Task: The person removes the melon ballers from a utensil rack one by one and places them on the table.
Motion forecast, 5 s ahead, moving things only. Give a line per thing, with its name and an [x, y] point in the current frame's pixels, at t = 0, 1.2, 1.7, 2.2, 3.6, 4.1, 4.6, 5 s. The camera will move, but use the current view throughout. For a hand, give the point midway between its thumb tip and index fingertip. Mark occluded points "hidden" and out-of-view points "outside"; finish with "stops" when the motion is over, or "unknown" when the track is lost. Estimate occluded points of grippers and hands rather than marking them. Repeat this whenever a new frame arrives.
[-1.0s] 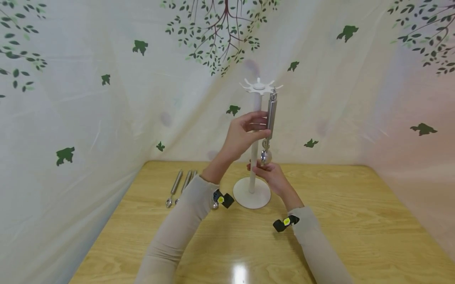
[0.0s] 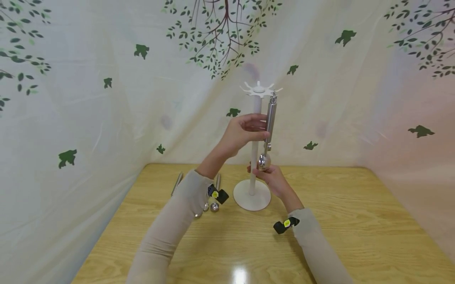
large steel oval scoop: [269, 132] [270, 133] [263, 140] [230, 151] [173, 176] [165, 182] [161, 185] [156, 182]
left hand: [269, 126] [271, 124] [265, 132] [231, 142] [174, 165] [168, 171] [164, 174] [160, 169]

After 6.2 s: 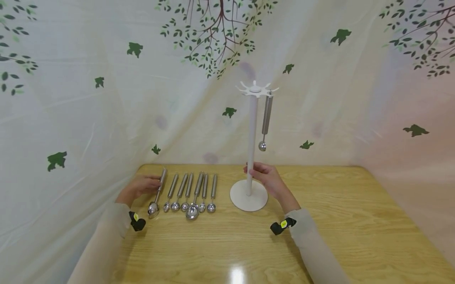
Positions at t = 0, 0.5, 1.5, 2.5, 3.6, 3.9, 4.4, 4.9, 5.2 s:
left hand: [162, 181] [162, 182] [166, 183] [164, 184] [165, 183] [164, 182] [163, 175] [183, 155] [204, 147]

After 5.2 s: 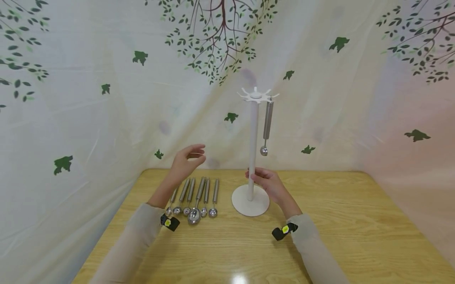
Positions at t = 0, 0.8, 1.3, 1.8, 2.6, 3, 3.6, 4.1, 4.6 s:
small steel melon baller: [267, 129] [267, 129] [267, 129] [269, 128] [272, 131] [272, 131] [273, 131] [277, 129] [279, 134]
left hand: [206, 152] [255, 136] [265, 134] [268, 130] [271, 127] [272, 127] [273, 126] [276, 123] [279, 129]

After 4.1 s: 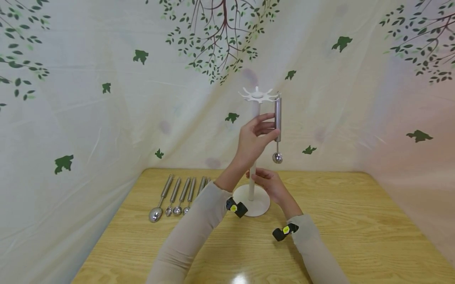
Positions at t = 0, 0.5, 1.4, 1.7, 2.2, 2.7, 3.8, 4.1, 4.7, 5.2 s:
small steel melon baller: [278, 129] [280, 134] [271, 154] [262, 161] [243, 166] [216, 168] [163, 177] [156, 181] [152, 184] [152, 188]
left hand: [278, 123] [281, 129] [272, 150] [264, 157] [245, 161] [217, 163] [165, 172] [159, 174] [154, 177] [154, 181]

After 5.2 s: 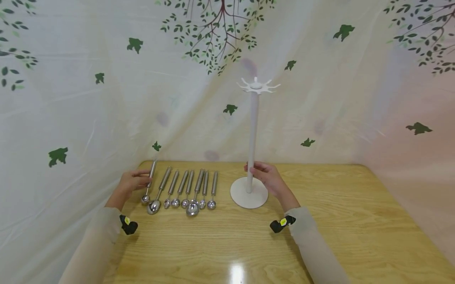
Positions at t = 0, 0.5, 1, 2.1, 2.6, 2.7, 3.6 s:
left hand: [152, 175] [153, 179] [154, 182] stops

